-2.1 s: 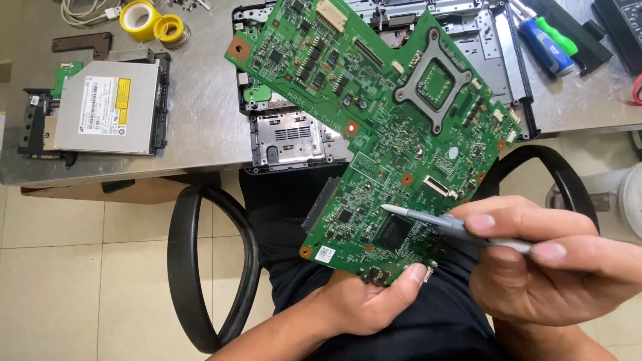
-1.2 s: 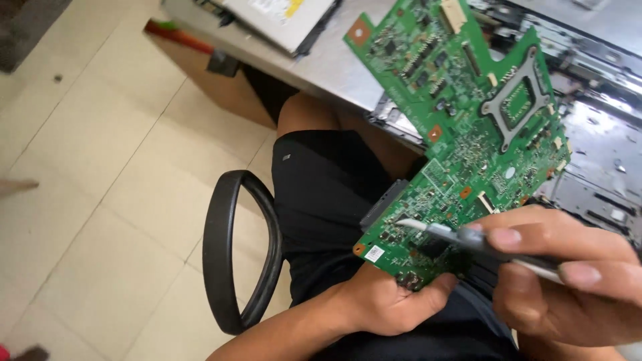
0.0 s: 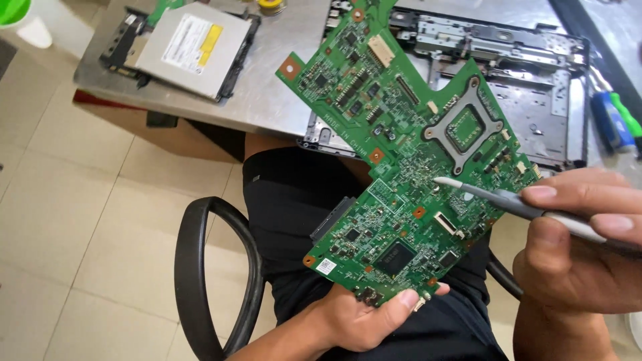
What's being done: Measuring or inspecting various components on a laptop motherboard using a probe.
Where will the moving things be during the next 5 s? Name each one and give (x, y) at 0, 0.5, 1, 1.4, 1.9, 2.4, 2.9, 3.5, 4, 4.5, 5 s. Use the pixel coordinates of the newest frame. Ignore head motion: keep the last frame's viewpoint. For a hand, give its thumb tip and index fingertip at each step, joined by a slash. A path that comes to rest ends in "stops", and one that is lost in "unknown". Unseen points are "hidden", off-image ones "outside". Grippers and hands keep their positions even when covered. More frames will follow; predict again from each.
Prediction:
green laptop motherboard: (421, 172) (415, 171) (414, 174) (432, 177) (405, 174) (390, 166) (375, 179) (356, 177) (344, 178) (367, 175) (361, 181)
gray scalpel-like probe: (530, 209) (503, 233) (540, 199) (517, 233) (529, 208) (545, 171) (532, 218) (518, 188) (519, 211) (549, 224) (582, 217)
left hand: (414, 295)/(443, 287) (413, 293)/(439, 284) (410, 295)/(435, 282) (409, 296)/(435, 284) (407, 302)/(411, 259) (414, 303)/(414, 277) (379, 314)/(382, 275) (384, 307)/(382, 275) (371, 309)/(362, 267) (385, 305)/(370, 259) (398, 309)/(391, 273)
right hand: (551, 223)/(603, 225) (514, 244)/(512, 227) (554, 209)/(617, 215) (540, 259)/(578, 267) (567, 211)/(608, 197) (576, 159)/(613, 148) (564, 211)/(612, 201) (545, 165)/(605, 134) (539, 190)/(610, 155) (573, 199)/(635, 182) (616, 194)/outside

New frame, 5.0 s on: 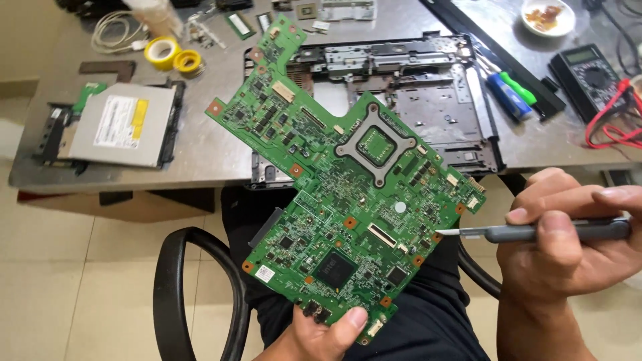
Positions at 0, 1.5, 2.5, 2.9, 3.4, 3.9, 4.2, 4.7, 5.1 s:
green laptop motherboard: (343, 185) (303, 167) (315, 171) (318, 173) (326, 180) (329, 183) (329, 180) (328, 188) (352, 184)
gray scalpel-like probe: (530, 232) (492, 268) (477, 289) (495, 297) (533, 264) (521, 256) (493, 273) (499, 265) (484, 282)
left hand: (362, 309)/(359, 276) (320, 301)/(309, 250) (333, 299)/(314, 244) (335, 301)/(339, 293) (341, 304)/(327, 256) (342, 306)/(325, 255) (342, 303)/(327, 256) (340, 310)/(316, 255) (333, 306)/(317, 255)
right hand: (557, 213)/(595, 195) (525, 261)/(560, 260) (499, 293)/(544, 309) (525, 316)/(562, 316) (556, 286)/(598, 286) (535, 272)/(574, 284) (515, 292)/(552, 305) (523, 279)/(560, 286) (505, 307)/(534, 319)

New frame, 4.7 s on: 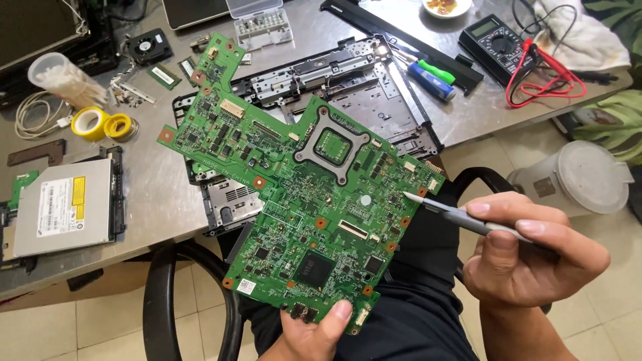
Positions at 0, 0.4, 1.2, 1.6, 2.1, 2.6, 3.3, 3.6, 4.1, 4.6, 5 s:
green laptop motherboard: (310, 187) (334, 177) (312, 189) (301, 191) (350, 193) (389, 196) (431, 226) (410, 218) (378, 214) (387, 213) (401, 214)
gray scalpel-like probe: (478, 226) (466, 245) (416, 236) (399, 233) (418, 233) (455, 253) (515, 243) (485, 242) (448, 219) (461, 216) (479, 218)
left hand: (346, 302)/(314, 254) (339, 299)/(315, 253) (340, 309)/(344, 287) (332, 310)/(334, 284) (352, 313)/(347, 265) (367, 313)/(362, 263) (375, 321)/(390, 270) (361, 322)/(370, 268) (347, 329)/(362, 276) (360, 328)/(372, 274) (365, 327)/(371, 271)
right hand: (502, 233)/(538, 233) (489, 264)/(518, 270) (442, 251)/(466, 251) (423, 251)/(450, 251) (440, 254)/(461, 251) (481, 268)/(509, 276) (528, 248)/(587, 256) (504, 244)/(560, 248) (465, 205)/(513, 222) (475, 218)/(524, 221) (495, 222)/(536, 230)

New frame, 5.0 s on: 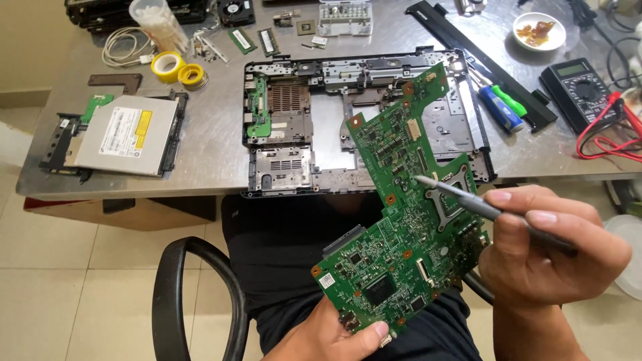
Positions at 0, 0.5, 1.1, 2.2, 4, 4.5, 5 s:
green laptop motherboard: (416, 214) (444, 229) (438, 243) (402, 235) hidden hidden (402, 241)
gray scalpel-like probe: (495, 213) (540, 227) (595, 222) (506, 154) outside (615, 173) (527, 155)
left hand: (384, 324)/(388, 270) (393, 324)/(411, 286) (369, 305)/(364, 268) (334, 318)/(338, 279) unknown
right hand: (510, 216)/(553, 223) (559, 235)/(597, 249) (635, 217)/outside (522, 137)/(551, 129) outside outside (545, 145)/(593, 133)

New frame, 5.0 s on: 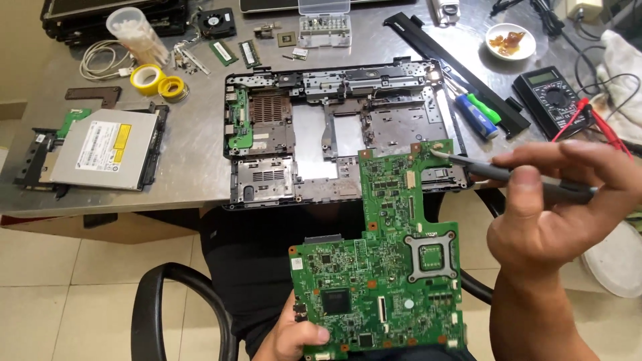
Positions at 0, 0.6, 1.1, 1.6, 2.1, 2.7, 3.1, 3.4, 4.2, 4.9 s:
green laptop motherboard: (392, 255) (395, 245) (402, 249) (396, 242) (384, 234) (365, 220) (360, 215) (355, 211) (341, 210) (355, 218)
gray scalpel-like probe: (510, 175) (450, 204) (457, 214) (419, 241) (413, 262) (398, 275) (349, 301) (355, 293) (352, 306) (365, 305)
left hand: (321, 325)/(331, 291) (335, 323)/(323, 308) (339, 319)/(333, 306) (339, 321)/(342, 296) (332, 317)/(338, 287) (327, 311)/(332, 278) (336, 313)/(346, 285) (338, 315)/(345, 281) (338, 312)/(344, 291) (340, 309)/(342, 278)
right hand: (527, 166)/(572, 155) (453, 215)/(469, 216) (451, 228)/(461, 224) (421, 257)/(434, 245) (419, 277)/(441, 271) (402, 294)/(415, 290) (364, 336)/(362, 323) (361, 329)/(362, 320) (358, 326)/(368, 323) (374, 323)/(396, 321)

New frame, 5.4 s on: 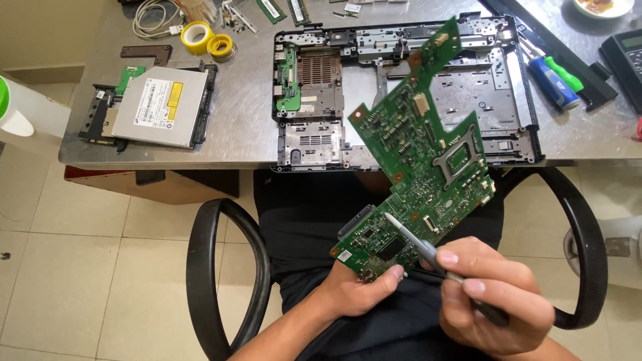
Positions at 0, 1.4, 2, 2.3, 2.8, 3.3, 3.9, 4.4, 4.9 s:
green laptop motherboard: (423, 183) (433, 163) (410, 137) (366, 139) (383, 147) (383, 163) (371, 189) (375, 183) (369, 185)
gray scalpel-like probe: (444, 268) (476, 269) (469, 258) (443, 259) (473, 295) (446, 292) (443, 332) (454, 336) (459, 324)
left hand: (400, 268)/(402, 256) (405, 254)/(403, 234) (389, 244)/(390, 211) (386, 273)/(367, 210) (420, 293)/(415, 231) (329, 233)/(396, 235) (365, 309)/(352, 282) (341, 281)/(384, 299) (353, 284)/(396, 308)
right hand: (451, 289)/(478, 289) (481, 280)/(510, 285) (485, 266)/(526, 256) (453, 280)/(478, 266) (475, 318)/(515, 319) (449, 320)/(463, 313) outside outside (456, 341)/(498, 340)

